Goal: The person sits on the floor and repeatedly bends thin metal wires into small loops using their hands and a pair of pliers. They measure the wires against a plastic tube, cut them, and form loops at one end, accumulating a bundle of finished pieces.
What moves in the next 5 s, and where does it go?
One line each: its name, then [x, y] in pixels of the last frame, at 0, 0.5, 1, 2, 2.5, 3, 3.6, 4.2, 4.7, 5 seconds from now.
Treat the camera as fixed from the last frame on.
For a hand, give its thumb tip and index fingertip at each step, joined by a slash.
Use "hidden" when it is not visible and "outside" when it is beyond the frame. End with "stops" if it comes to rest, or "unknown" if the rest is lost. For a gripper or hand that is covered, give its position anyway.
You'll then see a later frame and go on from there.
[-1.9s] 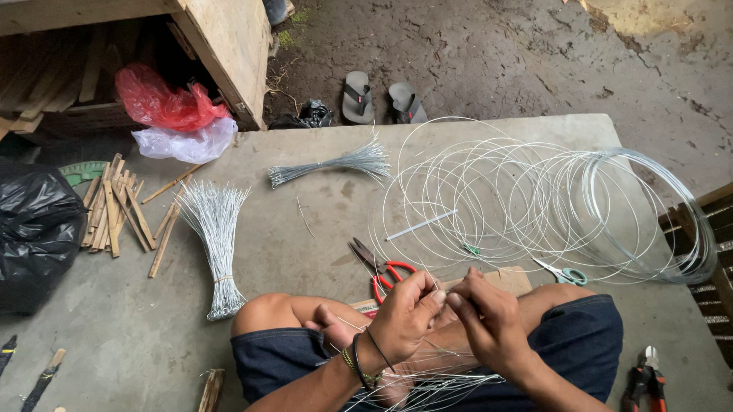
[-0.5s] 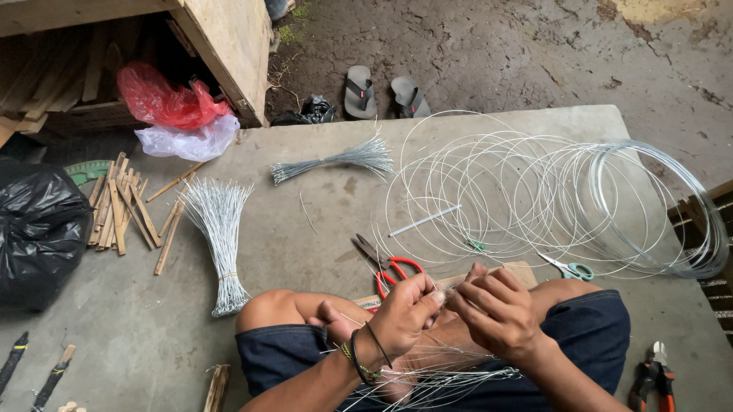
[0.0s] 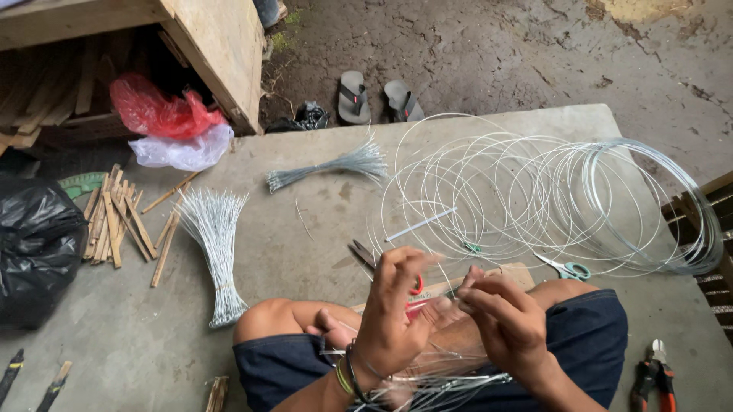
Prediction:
bunch of looped wires: [441, 382] [441, 382] [441, 382] [471, 387] [477, 387] [461, 383] outside outside stops
single thin wire piece: [451, 294] [526, 312] [455, 357] hidden hidden hidden hidden hidden hidden hidden
left hand: [449, 302]/[436, 265] [514, 312]/[509, 293] [385, 374]/[395, 362] [470, 370]/[474, 363] [474, 372]/[479, 368] [467, 383]/[456, 350] outside/[470, 386] [386, 320]/[392, 301] [354, 291]/[348, 279] [358, 303]/[357, 288]
right hand: [467, 299]/[465, 288] [547, 302]/[552, 303] [515, 359]/[524, 361] [544, 347]/[539, 320] [537, 358]/[519, 343] [505, 394]/[497, 357] [497, 401]/[486, 356] [501, 365]/[492, 313] [440, 287]/[437, 277] [440, 300]/[435, 295]

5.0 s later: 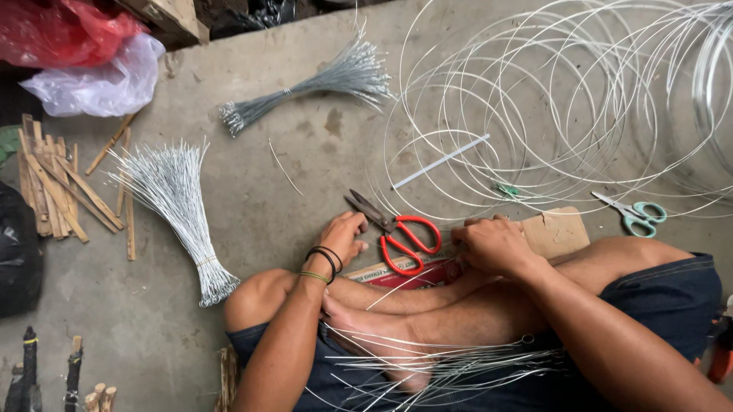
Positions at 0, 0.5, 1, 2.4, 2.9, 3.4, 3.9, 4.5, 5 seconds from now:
left hand: [364, 248]/[361, 231] [364, 241]/[361, 233] [366, 234]/[363, 225] [364, 234]/[362, 226] [364, 233]/[362, 225] [351, 243]/[344, 214] [334, 253]/[339, 243] [331, 251]/[336, 240] [352, 231]/[344, 224]
right hand: [464, 250]/[458, 241] [464, 249]/[451, 248] [459, 252]/[448, 244] [455, 254]/[450, 242] [456, 254]/[451, 242] [456, 250]/[453, 240] [453, 249]/[455, 237] [454, 250]/[454, 239] [465, 220]/[453, 206]

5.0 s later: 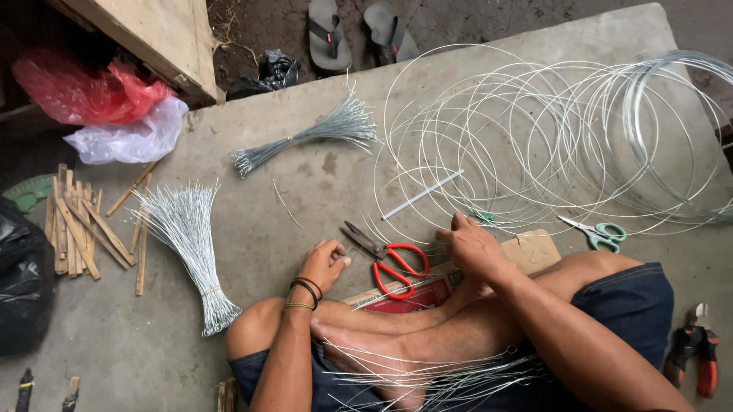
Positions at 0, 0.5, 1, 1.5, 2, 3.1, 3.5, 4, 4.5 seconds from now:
single thin wire piece: hidden hidden [450, 218] [454, 223] [459, 227] [465, 269] [419, 278] [354, 288] [299, 235]
large loose wire coil: [558, 141] [558, 141] [572, 122] [581, 124] [586, 130] [573, 127] stops
left hand: [348, 261]/[341, 254] [360, 248]/[358, 241] [442, 231]/[440, 225] [448, 231]/[444, 223] [457, 233]/[453, 228] [456, 268]/[458, 265] [405, 298]/[408, 291] [337, 290]/[346, 286] [304, 248]/[303, 240]
right hand: [450, 248]/[439, 235] [431, 248]/[429, 244] [476, 207]/[472, 199] [479, 212]/[469, 207] [479, 203]/[474, 196] [480, 206]/[487, 189] [493, 188]/[501, 181] [495, 186]/[502, 181] [497, 187]/[510, 165]

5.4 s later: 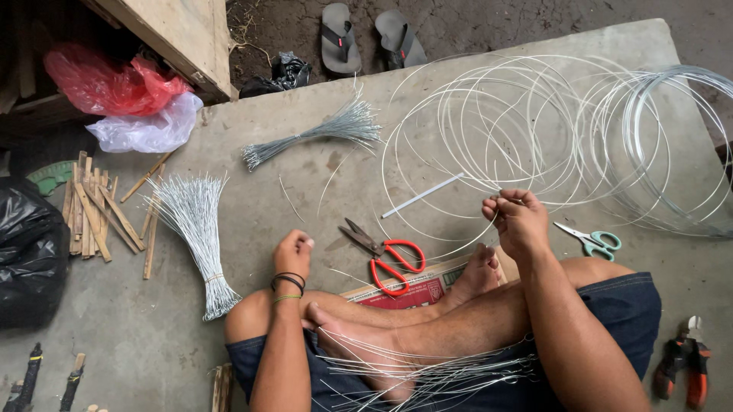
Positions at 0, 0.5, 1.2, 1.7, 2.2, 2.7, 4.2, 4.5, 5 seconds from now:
single thin wire piece: [338, 272] [265, 255] [406, 248] [408, 247] [423, 248] [449, 192] [394, 236] [391, 233] [391, 224]
left hand: [311, 242]/[306, 241] [237, 235]/[238, 233] [401, 236]/[401, 226] [407, 212]/[403, 184] [444, 193]/[452, 176] [372, 166]/[399, 142] [389, 259]/[381, 250] [380, 249]/[377, 233] [381, 218]/[384, 228]
right hand: [501, 199]/[503, 193] [484, 201]/[491, 190] [442, 260]/[416, 250] [428, 248]/[410, 251] [426, 254]/[413, 240] [499, 200]/[494, 188] [410, 259]/[403, 252] [405, 258]/[402, 251] [404, 250]/[400, 233]

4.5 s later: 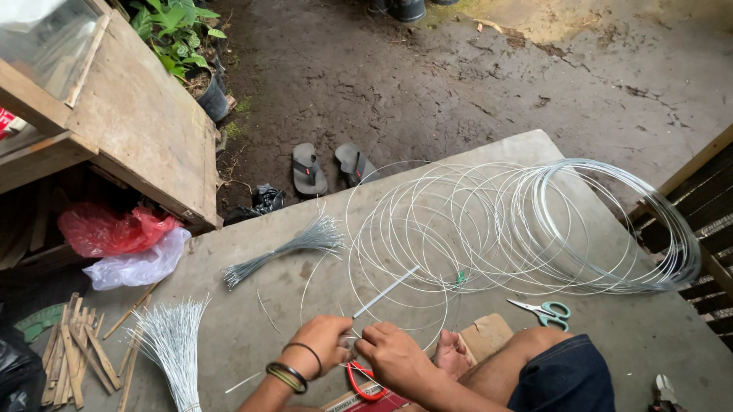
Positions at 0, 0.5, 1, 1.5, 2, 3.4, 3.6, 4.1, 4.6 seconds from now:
single thin wire piece: [355, 335] [354, 327] [359, 339] [368, 334] [389, 313] [374, 318] [374, 317] [372, 326] [372, 324]
left hand: [347, 353]/[342, 338] [346, 322]/[350, 332] [356, 339]/[355, 341] [365, 331]/[367, 334] [384, 311]/[383, 316] [373, 313]/[372, 319] [371, 316]/[370, 322] [370, 320]/[368, 326] [370, 325]/[367, 331]
right hand: [370, 359]/[367, 352] [369, 351]/[362, 334] [368, 353]/[364, 350] [384, 336]/[379, 341] [408, 307]/[402, 316] [384, 322]/[385, 312] [388, 324]/[380, 307] [382, 330]/[380, 320] [379, 332]/[378, 327]

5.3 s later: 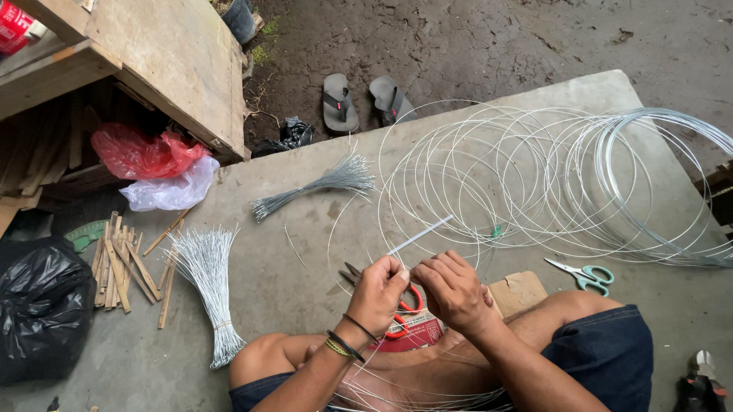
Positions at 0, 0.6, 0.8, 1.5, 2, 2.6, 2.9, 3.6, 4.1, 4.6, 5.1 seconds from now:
bunch of looped wires: [424, 403] [424, 403] [424, 403] [424, 403] [424, 403] outside outside [236, 330] [289, 274] [190, 280] outside
single thin wire piece: [409, 274] [418, 248] [426, 252] [432, 284] [470, 368] hidden hidden hidden hidden hidden hidden
left hand: [406, 271]/[404, 280] [403, 288]/[392, 254] [404, 303]/[406, 255] [416, 289]/[417, 282] [453, 362]/[447, 343] outside outside [287, 322]/[267, 325] [349, 279]/[333, 293] [368, 281]/[371, 284] [409, 322]/[430, 315]
right hand: [416, 278]/[416, 267] [429, 264]/[431, 258] [437, 260]/[441, 254] [433, 285]/[436, 280] [505, 345]/[503, 336] outside outside/[517, 407] [439, 333]/[426, 316] [445, 301]/[438, 298] [426, 387]/[409, 365] outside/[387, 411]

